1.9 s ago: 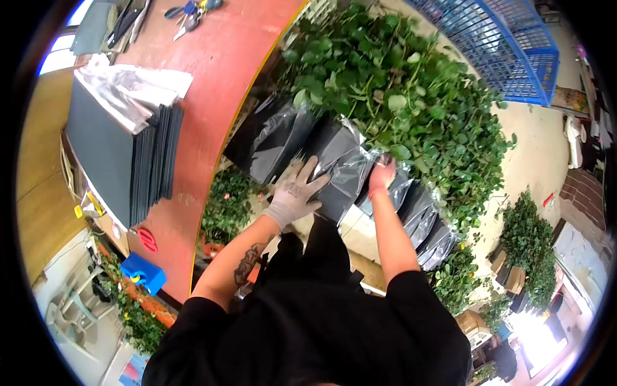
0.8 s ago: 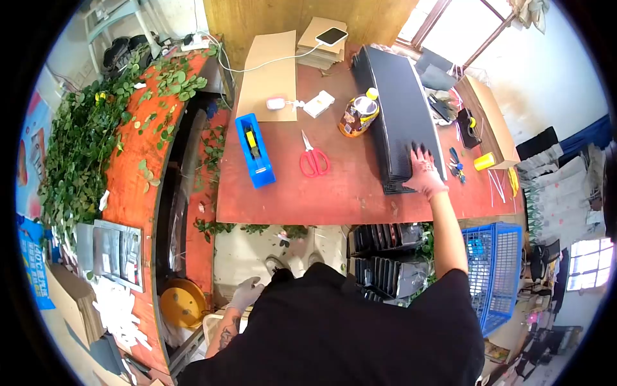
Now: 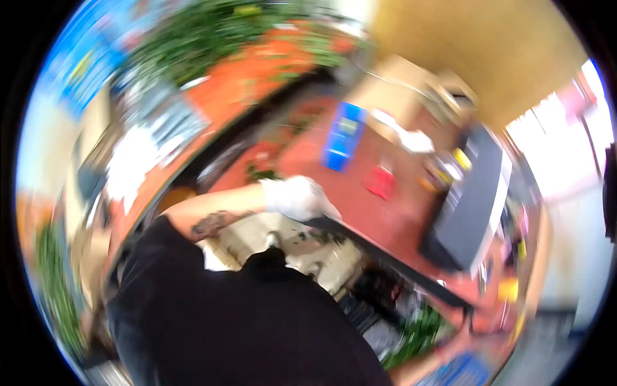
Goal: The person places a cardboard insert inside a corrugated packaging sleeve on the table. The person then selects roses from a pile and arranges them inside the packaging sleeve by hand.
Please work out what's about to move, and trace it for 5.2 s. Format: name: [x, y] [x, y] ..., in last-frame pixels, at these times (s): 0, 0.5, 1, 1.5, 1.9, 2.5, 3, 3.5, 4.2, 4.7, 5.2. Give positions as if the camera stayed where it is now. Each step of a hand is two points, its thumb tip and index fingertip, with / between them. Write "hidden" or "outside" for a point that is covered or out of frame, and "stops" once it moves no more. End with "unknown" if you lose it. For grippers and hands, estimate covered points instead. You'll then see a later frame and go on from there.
black corrugated packaging sleeve: [395, 265] [274, 129] [143, 86] [155, 100] [167, 109] [106, 111] [143, 106] [155, 110] [160, 112] stops
small brown cardboard insert: hidden [99, 243] [99, 243] [99, 243] [94, 241] [77, 196] [158, 101] [161, 121] [157, 125] [154, 123] [151, 120]
left hand: [317, 216]/[335, 217] [150, 181]/[137, 169] [150, 103]/[153, 99] [131, 132]/[136, 121] [95, 214]/[86, 224] [73, 177]/[75, 180] [134, 139]/[134, 126] [142, 133]/[144, 130] [145, 129]/[147, 131] [157, 129]/[157, 133] [160, 128]/[162, 130]
right hand: [421, 275]/[443, 261] [306, 45]/[319, 18] [122, 49]/[117, 46] [160, 109]/[153, 115] [166, 126]/[158, 129] [106, 98]/[106, 104] [153, 90]/[157, 94] [156, 114]/[159, 117] [161, 119]/[166, 119] [160, 120]/[154, 115] [155, 112]/[148, 115]

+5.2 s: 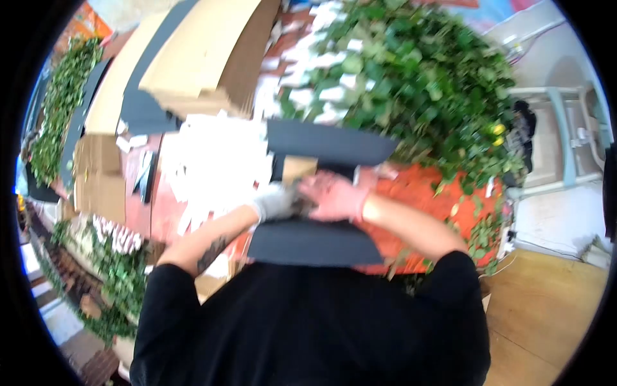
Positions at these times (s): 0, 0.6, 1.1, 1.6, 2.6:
small brown cardboard insert: [299, 174] [303, 188] stops
bunch of roses with netted buds: hidden [391, 92] [496, 87] [558, 122] [402, 129]
left hand: [301, 211]/[299, 206] [247, 199]/[267, 195] [340, 89]/[340, 74] [357, 83]/[356, 82] [370, 51]/[374, 44]
right hand: [317, 213]/[305, 184] [392, 101]/[390, 86] [494, 94]/[503, 87] [549, 127]/[561, 120] [397, 125]/[397, 107]

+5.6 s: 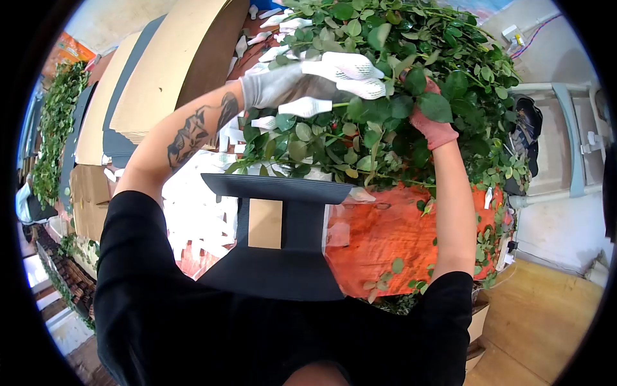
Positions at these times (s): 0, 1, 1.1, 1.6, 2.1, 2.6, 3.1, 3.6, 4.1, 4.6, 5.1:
bunch of roses with netted buds: [400, 92] [395, 116] [478, 103] [542, 182] [545, 174] [589, 203] [443, 251] [334, 219] [335, 222] [323, 219] [323, 219]
left hand: [324, 68]/[338, 87] [334, 68]/[351, 82] [332, 98]/[335, 106] [283, 122]/[286, 118] [278, 133]/[284, 126] [300, 127]/[303, 121] [227, 115]/[240, 102] [209, 252]/[215, 245] [257, 254]/[253, 251] [269, 251]/[261, 245] [228, 257]/[237, 249]
right hand: [396, 96]/[391, 73] [424, 106]/[416, 90] [458, 121]/[454, 107] [481, 186]/[482, 179] [491, 191]/[492, 185] [554, 218]/[554, 206] [440, 262]/[423, 239] [309, 229]/[305, 210] [307, 238]/[304, 214] [280, 268]/[276, 257] [268, 265]/[263, 255]

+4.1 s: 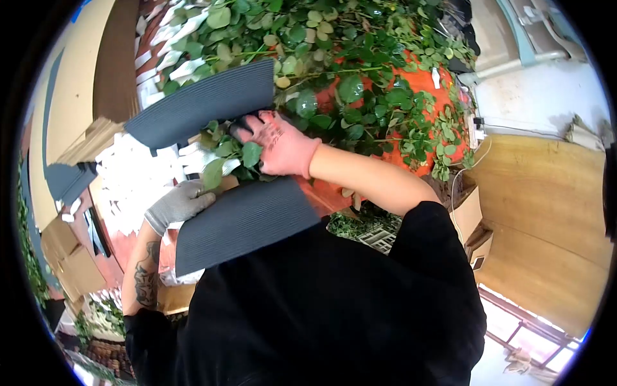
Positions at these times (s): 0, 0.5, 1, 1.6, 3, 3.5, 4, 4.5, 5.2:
bunch of roses with netted buds: [280, 130] [266, 133] [266, 133] [266, 133] [256, 134] [249, 136] [255, 137] stops
left hand: [212, 196]/[210, 198] [224, 188]/[216, 190] [184, 212]/[191, 201] [181, 225]/[191, 211] [193, 205]/[200, 201] [188, 181]/[186, 161] [200, 156]/[194, 140] [190, 180]/[195, 164] [208, 177]/[205, 162]
right hand: [257, 157]/[244, 135] [240, 197]/[235, 193] [227, 200]/[221, 197] [231, 196]/[221, 192] [230, 153]/[219, 135] [245, 173]/[231, 156] [243, 182]/[226, 172] [243, 169]/[233, 156] [231, 175]/[213, 160]

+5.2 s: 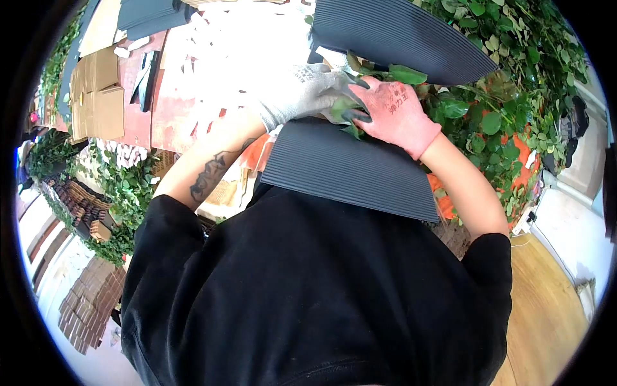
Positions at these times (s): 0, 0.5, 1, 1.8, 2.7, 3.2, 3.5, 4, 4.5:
left hand: [336, 100]/[341, 84] [330, 95]/[331, 84] [305, 107]/[304, 102] [311, 120]/[324, 116] [308, 98]/[317, 98] [314, 89]/[330, 79] [308, 72]/[316, 65] [320, 95]/[339, 77] [298, 104]/[313, 90]
right hand: [364, 116]/[354, 89] [362, 120]/[364, 113] [354, 126]/[349, 106] [360, 108]/[356, 93] [361, 110]/[350, 94] [361, 98]/[359, 79] [361, 96]/[358, 76] [363, 97]/[356, 77] [361, 83]/[360, 61]

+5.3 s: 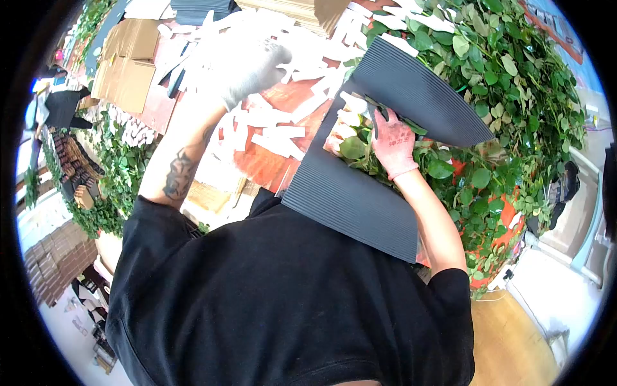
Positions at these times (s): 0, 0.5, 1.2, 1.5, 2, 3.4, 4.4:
bunch of roses with netted buds: [415, 152] [412, 157] [413, 155] [417, 153] [416, 157] [413, 170] [413, 170]
left hand: [287, 72]/[291, 61] [339, 97]/[343, 93] [327, 136]/[351, 138] [328, 141]/[350, 140] [335, 135]/[354, 132] [349, 143]/[369, 125] [352, 140]/[367, 119]
right hand: [375, 131]/[377, 110] [380, 126]/[377, 111] [379, 131]/[377, 111] [375, 138]/[375, 121] [378, 132]/[381, 116] [479, 51]/[478, 32] unknown

